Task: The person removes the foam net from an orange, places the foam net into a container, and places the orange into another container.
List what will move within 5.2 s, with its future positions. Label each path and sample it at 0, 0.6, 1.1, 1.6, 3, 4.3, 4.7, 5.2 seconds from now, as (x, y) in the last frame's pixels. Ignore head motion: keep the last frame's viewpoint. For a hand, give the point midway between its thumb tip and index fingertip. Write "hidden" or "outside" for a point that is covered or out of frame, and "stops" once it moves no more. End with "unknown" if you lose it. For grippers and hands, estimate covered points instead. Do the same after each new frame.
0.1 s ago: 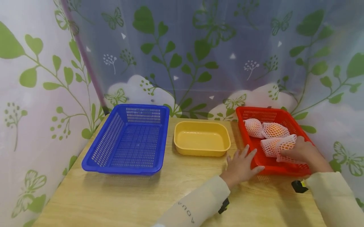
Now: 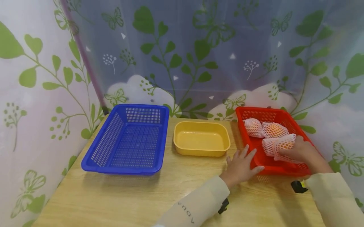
orange: (286, 148) (276, 146) (266, 146) (244, 151) (210, 163) (203, 172) (203, 172) (204, 175)
white foam net: (285, 146) (275, 144) (265, 145) (243, 150) (209, 164) (202, 172) stops
left hand: (256, 156) (256, 153) (248, 149) (230, 151) (202, 159) (200, 166) (199, 166) (201, 164)
right hand: (284, 145) (273, 141) (259, 143) (238, 146) (209, 157) (200, 168) (203, 164) (203, 164)

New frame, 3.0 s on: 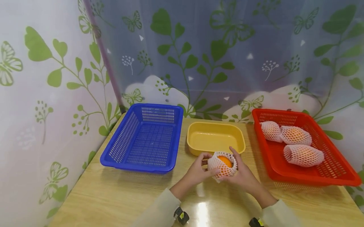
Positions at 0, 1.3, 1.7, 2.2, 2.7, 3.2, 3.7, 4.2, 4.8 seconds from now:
orange: (224, 165) (216, 174) (215, 175) (216, 177) stops
white foam net: (222, 166) (215, 174) stops
left hand: (215, 161) (212, 168) (211, 168) (214, 166) (213, 166) (211, 167) (209, 168) (211, 169) (212, 166)
right hand: (222, 159) (213, 170) (215, 166) stops

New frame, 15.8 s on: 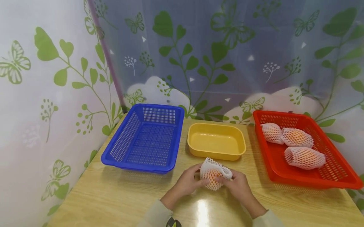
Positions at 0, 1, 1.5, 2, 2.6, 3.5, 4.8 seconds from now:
white foam net: (214, 173) (214, 171) (214, 170) (217, 168) (218, 165) (223, 161) (226, 152)
right hand: (215, 171) (213, 172) (213, 171) (216, 169) (215, 170) (216, 169) (227, 156)

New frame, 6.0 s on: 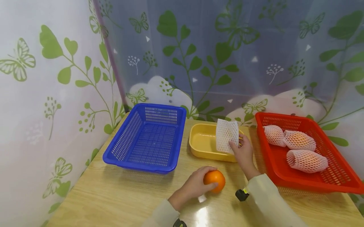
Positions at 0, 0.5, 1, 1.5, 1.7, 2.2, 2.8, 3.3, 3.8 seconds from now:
orange: (214, 181) (214, 182) (215, 182) (215, 183) (214, 184) (214, 183) (214, 184) (209, 175) (181, 146)
white foam net: (227, 136) (226, 140) (229, 141) (229, 144) stops
left hand: (216, 173) (216, 174) (216, 175) (217, 177) (216, 177) (216, 178) (216, 177) (208, 168) (183, 141)
right hand: (231, 136) (231, 137) (223, 141) (220, 142) (220, 143) (218, 144) (216, 142) (208, 142) (193, 146)

